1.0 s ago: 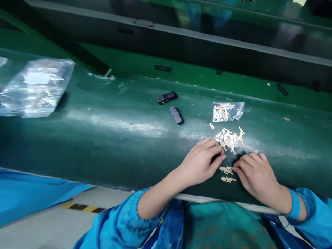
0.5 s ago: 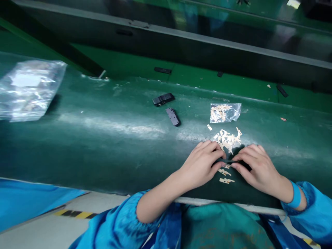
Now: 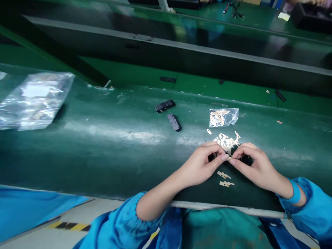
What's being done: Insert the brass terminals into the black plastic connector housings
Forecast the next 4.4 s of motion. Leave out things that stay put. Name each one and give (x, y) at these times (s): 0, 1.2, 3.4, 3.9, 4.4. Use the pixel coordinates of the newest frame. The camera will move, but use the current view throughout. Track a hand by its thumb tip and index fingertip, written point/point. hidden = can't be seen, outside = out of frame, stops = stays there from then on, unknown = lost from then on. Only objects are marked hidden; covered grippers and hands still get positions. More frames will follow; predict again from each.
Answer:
small black and brass terminal insert: (229, 158) (233, 147) hidden hidden hidden
left hand: (228, 156)/(225, 162) (222, 147)/(216, 152) unknown
right hand: (232, 159)/(234, 162) (238, 150)/(236, 155) unknown

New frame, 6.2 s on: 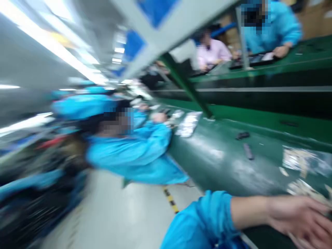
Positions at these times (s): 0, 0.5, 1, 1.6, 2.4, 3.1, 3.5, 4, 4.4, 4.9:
black plastic connector housing: (248, 151) (248, 151) (248, 151) (248, 151) (248, 151) (246, 148) (245, 146) (308, 177) (313, 187) (313, 187)
small black and brass terminal insert: hidden hidden (317, 188) (316, 194) (316, 191) (317, 194) (317, 195) (329, 188) (327, 187) (325, 185)

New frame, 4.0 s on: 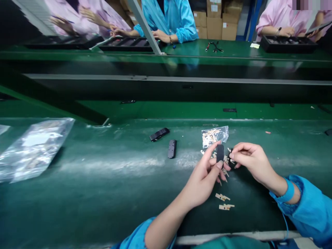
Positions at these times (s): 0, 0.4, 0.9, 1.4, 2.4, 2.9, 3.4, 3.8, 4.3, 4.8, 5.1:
black plastic connector housing: (220, 154) (224, 159) (224, 159) (224, 159) (225, 160) (206, 157) (218, 164) (214, 162) (216, 156) (221, 157) (222, 158)
small black and brass terminal insert: (230, 156) (229, 155) (229, 154) (228, 155) (229, 155) (223, 157) (225, 157) (226, 157) (229, 153) stops
left hand: (225, 161)/(220, 143) (228, 167)/(224, 147) (228, 167)/(224, 148) (228, 167)/(224, 148) (227, 168)/(224, 149) (225, 163)/(221, 159) (230, 169)/(228, 172) (227, 162)/(221, 171) (223, 160)/(226, 160) (224, 162)/(220, 145) (226, 163)/(222, 147)

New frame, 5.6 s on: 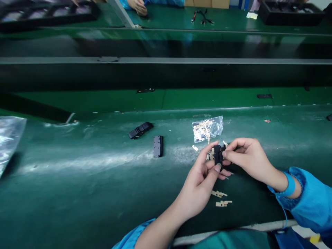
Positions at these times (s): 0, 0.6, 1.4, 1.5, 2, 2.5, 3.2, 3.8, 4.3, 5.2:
black plastic connector housing: (218, 156) (218, 156) (219, 157) (219, 157) (219, 157) (219, 157) (219, 157) (219, 157) (221, 163) (222, 167)
left hand: (220, 163)/(217, 143) (220, 164)/(217, 143) (221, 164)/(219, 144) (220, 165)/(219, 144) (222, 164)/(220, 144) (221, 164)/(220, 144) (222, 165)/(220, 144) (219, 163)/(219, 144) (218, 168)/(225, 147) (220, 170)/(230, 164)
right hand: (223, 156)/(226, 156) (223, 155)/(226, 156) (223, 156)/(226, 157) (224, 155)/(226, 157) (223, 157)/(227, 157) (223, 157)/(227, 157) (220, 160)/(225, 152) (218, 163)/(224, 162) (220, 168)/(228, 169) (229, 155)/(234, 157)

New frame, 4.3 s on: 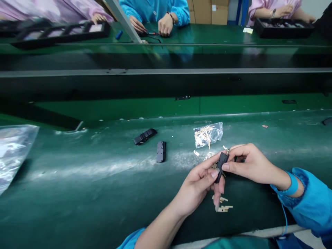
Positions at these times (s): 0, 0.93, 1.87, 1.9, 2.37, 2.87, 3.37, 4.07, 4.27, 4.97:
left hand: (218, 171)/(225, 151) (220, 174)/(230, 167) unknown
right hand: (220, 171)/(228, 173) (229, 159)/(233, 160) unknown

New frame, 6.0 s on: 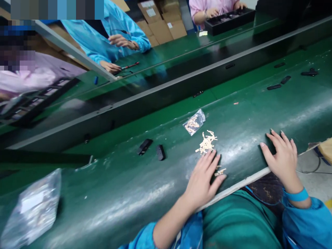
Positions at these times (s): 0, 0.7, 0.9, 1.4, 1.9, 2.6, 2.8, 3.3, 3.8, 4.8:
small clear bag of brass terminals: (195, 122) (195, 122) (195, 122) (195, 122) (195, 122) (196, 120) (196, 120) (201, 118) (205, 119) (234, 111)
flat brass terminal pieces: (220, 172) (212, 161) (209, 158) (202, 149) hidden hidden hidden hidden hidden hidden
flat brass terminal pieces: (218, 173) (218, 173) (218, 173) (218, 173) (212, 173) (213, 172) (213, 172) (214, 153) hidden hidden
left hand: (222, 174)/(221, 155) (216, 172)/(215, 174) (211, 166)/(208, 170) (206, 154)/(200, 143) (211, 178)/(203, 172) (195, 128)/(194, 124) (193, 127)/(192, 123) (210, 125)/(199, 111) (212, 126)/(204, 114) (219, 162)/(221, 145)
right hand: (264, 144)/(267, 135) (223, 170)/(217, 165) (217, 172)/(212, 166) (199, 149)/(206, 152) (213, 170)/(209, 169) (218, 173)/(219, 170) (218, 174)/(214, 165) (220, 153)/(220, 154) (208, 116)/(214, 117) (240, 111)/(242, 102)

